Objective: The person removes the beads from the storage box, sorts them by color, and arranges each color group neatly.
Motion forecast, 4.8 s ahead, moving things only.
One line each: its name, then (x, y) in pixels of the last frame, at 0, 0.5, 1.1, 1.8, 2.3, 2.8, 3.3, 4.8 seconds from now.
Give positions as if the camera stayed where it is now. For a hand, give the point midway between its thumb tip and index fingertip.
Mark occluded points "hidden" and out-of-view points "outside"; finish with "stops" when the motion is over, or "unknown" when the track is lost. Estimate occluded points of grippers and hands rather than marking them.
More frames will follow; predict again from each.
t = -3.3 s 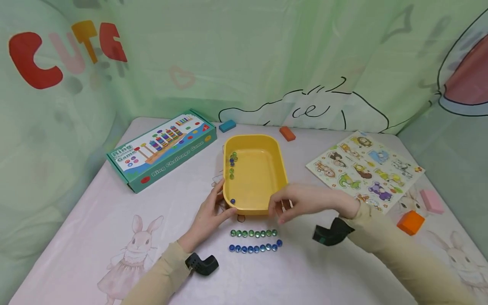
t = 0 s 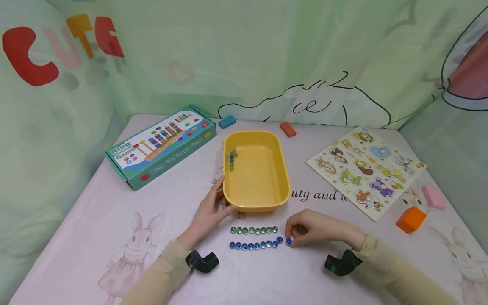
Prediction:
green glass bead: (232, 169) (232, 169) (232, 169) (232, 169) (232, 169) (234, 171) (252, 178) (281, 230)
right hand: (300, 241) (299, 242) (297, 203) (258, 166) (245, 168) (245, 175) (264, 179) (292, 229)

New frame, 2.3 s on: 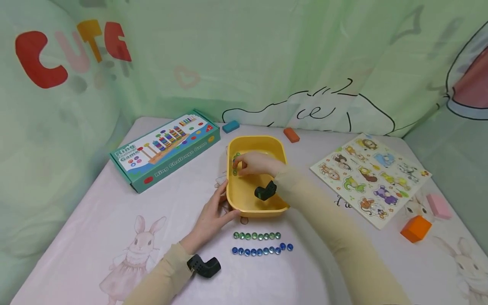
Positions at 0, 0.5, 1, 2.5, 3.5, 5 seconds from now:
green glass bead: (235, 173) (238, 175) (256, 183) (284, 235) stops
right hand: (248, 172) (248, 179) (268, 184) (295, 235) (297, 225) (246, 169)

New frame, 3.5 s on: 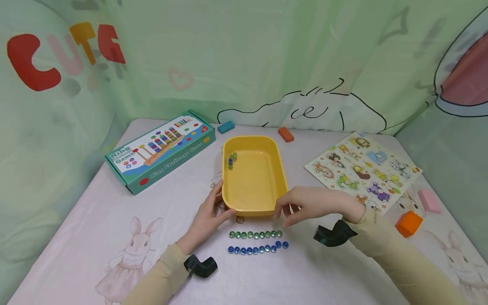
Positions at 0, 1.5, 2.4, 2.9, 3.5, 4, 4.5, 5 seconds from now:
green glass bead: (230, 168) (231, 168) (245, 179) (268, 194) (287, 227) (285, 232) stops
right hand: (291, 222) (241, 169) (257, 180) (280, 195) (296, 227) (296, 233) (296, 228) (281, 195)

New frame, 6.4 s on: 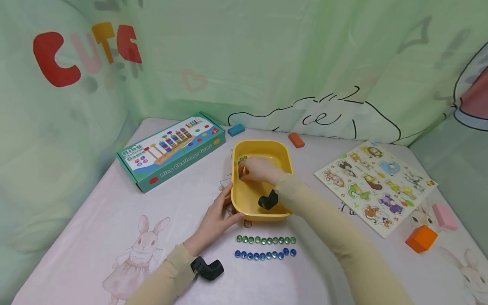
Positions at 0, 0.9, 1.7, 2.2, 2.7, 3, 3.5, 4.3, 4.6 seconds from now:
blue glass bead: (241, 174) (239, 196) (268, 199) (295, 221) (301, 240) (302, 247) (300, 253) stops
right hand: (252, 177) (250, 198) (279, 201) (305, 223) (311, 242) (312, 249) (311, 254) (281, 197) (266, 182)

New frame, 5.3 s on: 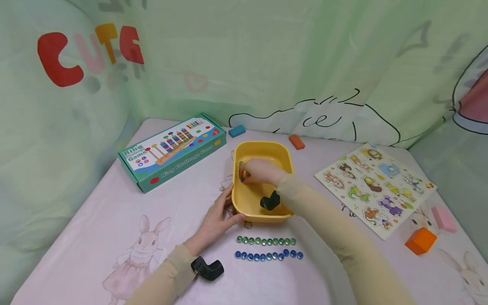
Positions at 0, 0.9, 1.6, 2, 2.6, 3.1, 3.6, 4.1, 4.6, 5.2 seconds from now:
blue glass bead: (242, 179) (250, 195) (290, 221) (306, 242) (307, 256) stops
right hand: (253, 180) (263, 198) (300, 223) (316, 244) (318, 258) (318, 248) (293, 215) (268, 181) (256, 174) (252, 171)

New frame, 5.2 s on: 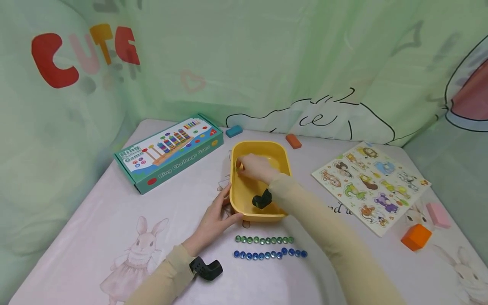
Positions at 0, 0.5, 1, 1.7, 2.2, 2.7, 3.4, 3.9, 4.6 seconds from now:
green glass bead: (240, 170) (247, 177) (274, 192) (303, 229) (298, 238) stops
right hand: (250, 171) (257, 179) (284, 193) (313, 230) (309, 240) (310, 223) (282, 192) (264, 178) (251, 173)

